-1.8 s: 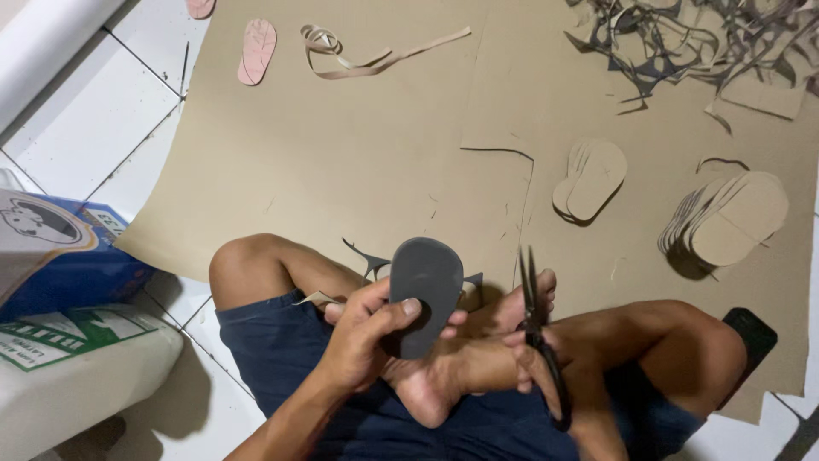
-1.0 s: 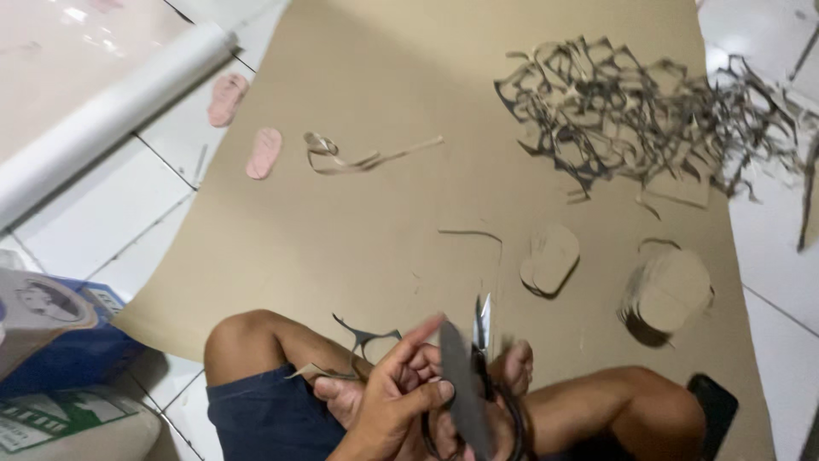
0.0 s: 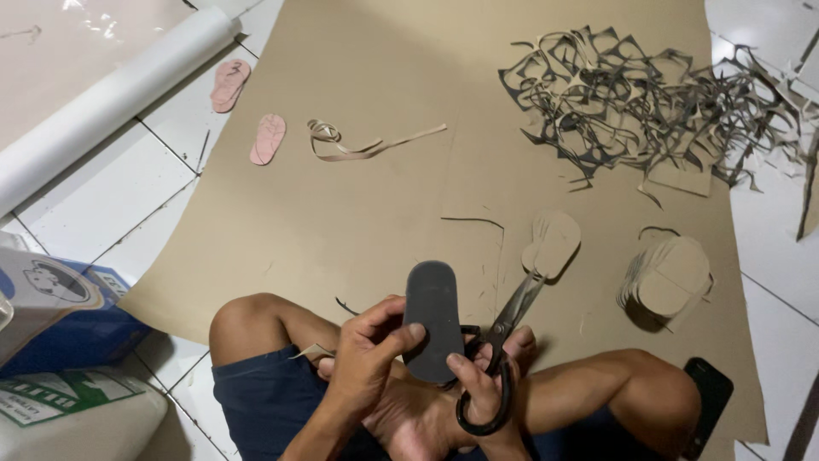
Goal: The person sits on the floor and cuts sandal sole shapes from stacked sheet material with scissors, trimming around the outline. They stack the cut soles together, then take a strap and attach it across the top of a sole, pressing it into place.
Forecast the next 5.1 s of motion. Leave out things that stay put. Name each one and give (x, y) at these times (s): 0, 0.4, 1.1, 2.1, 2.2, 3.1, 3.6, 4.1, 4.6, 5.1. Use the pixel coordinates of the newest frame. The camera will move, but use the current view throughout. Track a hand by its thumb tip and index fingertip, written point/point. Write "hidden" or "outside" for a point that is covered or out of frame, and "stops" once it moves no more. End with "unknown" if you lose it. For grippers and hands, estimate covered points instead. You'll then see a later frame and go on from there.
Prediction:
black-handled scissors: (496, 348) (489, 387) (547, 323) (450, 279) (442, 270) (449, 272) stops
single tan and grey sole: (433, 321) (444, 359) (495, 286) hidden hidden hidden hidden hidden hidden hidden
small stack of cut soles: (552, 246) (552, 246) (552, 246) (552, 246) (552, 246) (554, 240) (574, 237) (557, 243) (573, 245) (571, 235)
left hand: (421, 329)/(429, 306) (433, 336)/(444, 321) (443, 320)/(442, 292) (490, 337)/(480, 316) (520, 263)/(496, 250) (528, 242)/(521, 232) (567, 242)/(561, 197) (556, 245)/(544, 197) (565, 263)/(567, 207) (560, 255)/(536, 196)
right hand: (458, 360)/(464, 346) (467, 399)/(466, 379) (511, 326)/(510, 335) (434, 297)/(452, 296) (436, 287)/(445, 283) (539, 234)/(559, 251) (543, 240)/(579, 225) (529, 261)/(568, 245) (552, 245)/(586, 231) (546, 249)/(581, 233)

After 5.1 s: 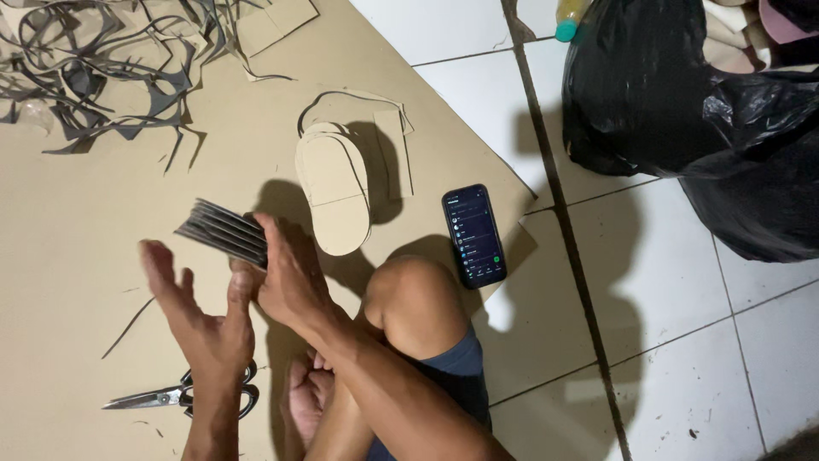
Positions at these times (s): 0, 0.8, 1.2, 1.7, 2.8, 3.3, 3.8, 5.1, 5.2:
small stack of cut soles: (228, 233) (244, 242) (237, 231) (242, 234) (299, 221) hidden hidden hidden hidden
tall stack of cut soles: (333, 188) (333, 188) (333, 188) (333, 188) (333, 188) (329, 187) (210, 262) outside outside
left hand: (243, 263)/(144, 233) (256, 263)/(199, 222) (263, 273)/(206, 231) (265, 271)/(235, 213) (291, 232)/(269, 191) (300, 168)/(309, 139) (156, 283)/(132, 255) outside outside
right hand: (238, 255)/(247, 201) (257, 266)/(253, 207) (259, 239)/(240, 189) (262, 248)/(240, 195) (312, 233)/(330, 181) (350, 121)/(360, 122) (260, 189)/(276, 157) (14, 451)/outside (43, 434)/(53, 344)

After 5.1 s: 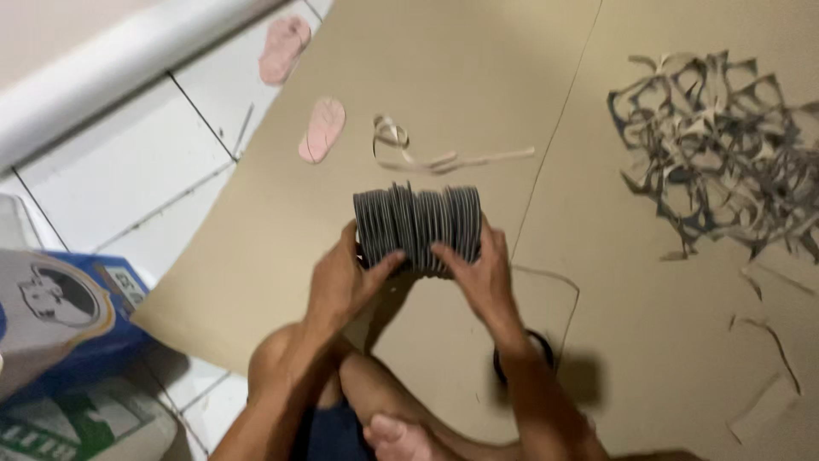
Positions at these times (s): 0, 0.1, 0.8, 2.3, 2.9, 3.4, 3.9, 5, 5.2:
tall stack of cut soles: (417, 228) (418, 250) (414, 238) (414, 233) (409, 258) (370, 259) (412, 220) (410, 212) (410, 212)
long pale pink strap: (429, 161) (429, 161) (429, 161) (429, 161) (429, 161) (429, 161) (429, 161) (451, 329) (396, 308)
left hand: (399, 256)/(361, 220) (397, 257)/(355, 252) (400, 268)/(340, 216) (388, 270)/(353, 221) (384, 262)/(351, 278) (362, 263)/(360, 236) (418, 219)/(381, 191) (369, 325)/(379, 321) (300, 272)/(291, 269)
right hand: (430, 243)/(462, 205) (430, 247)/(473, 219) (428, 270)/(483, 210) (420, 260)/(451, 218) (423, 265)/(445, 265) (408, 238)/(396, 236) (432, 174)/(449, 143) (598, 285)/(594, 273) (525, 275)/(519, 265)

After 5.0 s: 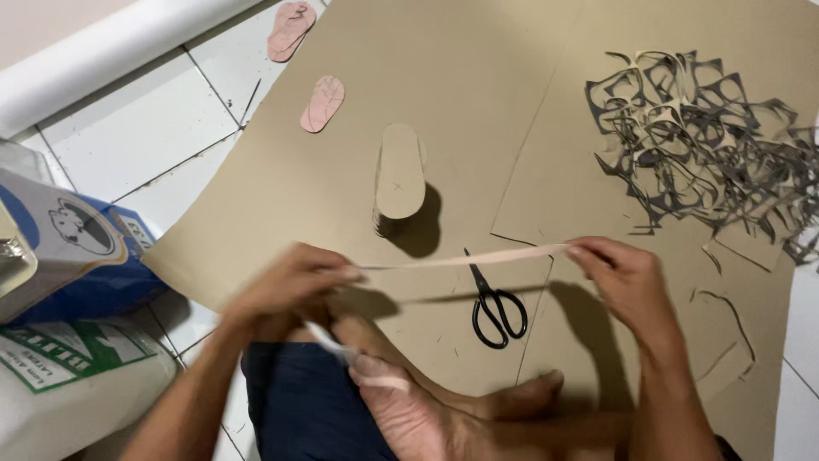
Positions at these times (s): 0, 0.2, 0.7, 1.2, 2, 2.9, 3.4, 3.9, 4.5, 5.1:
tall stack of cut soles: (399, 179) (399, 179) (403, 183) (348, 187) (375, 248) (363, 248) (373, 269) (374, 269) (394, 245) (390, 232)
long pale pink strap: (429, 262) (380, 244) (329, 207) (329, 207) (329, 207) (340, 204) (352, 210) (363, 217) (349, 163) (126, 276)
left hand: (358, 276)/(367, 276) (296, 231)/(288, 231) (415, 156)/(354, 99) (335, 160)/(360, 168) (380, 243)/(378, 221) (356, 250)/(368, 230) (378, 286)/(367, 247) (379, 285)/(368, 244) (408, 243)/(376, 211) (357, 230)/(353, 221)
right hand: (570, 251)/(567, 242) (505, 244)/(500, 237) (417, 202)/(409, 187) (391, 195)/(389, 195) (407, 251)/(401, 244) (418, 263)/(416, 266) (435, 270)/(433, 269) (457, 266)/(459, 269) (444, 267)/(433, 270) (402, 257)/(402, 256)

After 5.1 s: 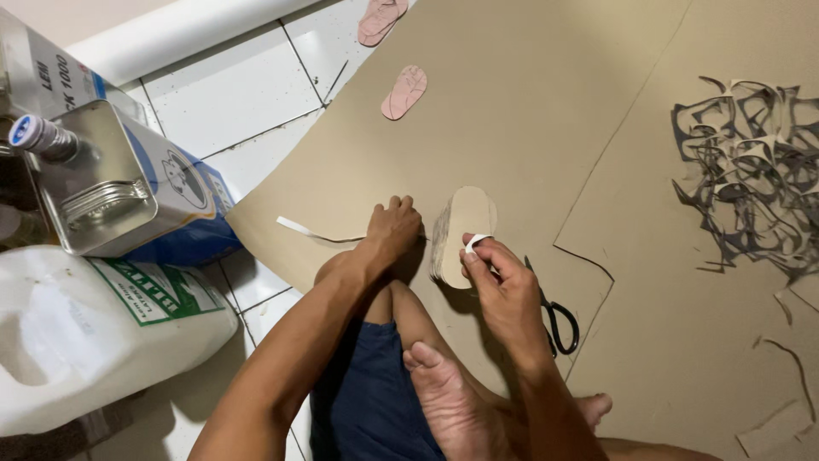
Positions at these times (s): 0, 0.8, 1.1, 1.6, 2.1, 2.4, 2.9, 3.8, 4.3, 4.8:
tall stack of cut soles: (463, 234) (463, 234) (463, 234) (463, 234) (473, 230) (466, 240) (479, 252) (513, 248) (499, 231) (527, 244)
long pale pink strap: (358, 239) (619, 282) (596, 285) (615, 282) (604, 271) (585, 276) (629, 280) (698, 257) (668, 212) (746, 214)
left hand: (420, 221)/(416, 212) (466, 231)/(447, 243) (436, 240)/(429, 233) (444, 220)/(469, 198) (436, 222)/(484, 205) (427, 216)/(485, 206) (428, 227)/(430, 210) (464, 241)/(460, 243) (451, 229)/(459, 220) (471, 249)/(467, 237)
right hand: (468, 255)/(465, 254) (446, 259)/(442, 247) (441, 260)/(441, 233) (446, 246)/(456, 235) (439, 256)/(443, 260) (428, 280)/(434, 287) (503, 224)/(514, 228) (490, 253)/(498, 230) (542, 259)/(537, 231) (525, 259)/(544, 242)

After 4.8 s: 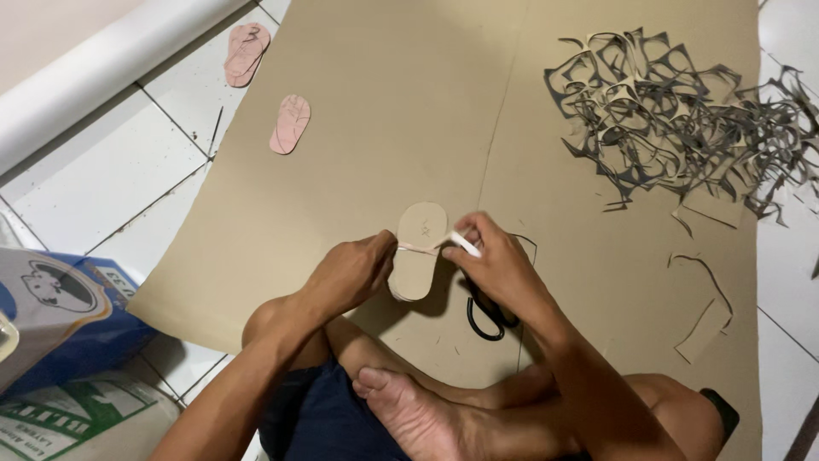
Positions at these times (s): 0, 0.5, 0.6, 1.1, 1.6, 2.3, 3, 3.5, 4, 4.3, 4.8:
long pale pink strap: (422, 250) (421, 250) (417, 240) (395, 245) (392, 250) (392, 239) (396, 241) (397, 248) (391, 243) (398, 243) (403, 251)
left hand: (394, 258)/(388, 248) (403, 252)/(400, 246) (412, 252)/(407, 246) (398, 236)/(399, 240) (384, 238)/(378, 241) (387, 232)/(394, 205) (384, 239)/(391, 220) (393, 247)/(396, 228) (380, 239)/(382, 246) (377, 217)/(386, 231) (369, 221)/(373, 238)
right hand: (447, 252)/(461, 230) (441, 249)/(454, 256) (416, 236)/(428, 250) (393, 252)/(395, 253) (375, 259)/(391, 230) (398, 247)/(404, 224) (405, 242)/(408, 233) (414, 256)/(409, 246) (408, 250)/(424, 249) (410, 249)/(429, 252) (425, 255)/(447, 257)

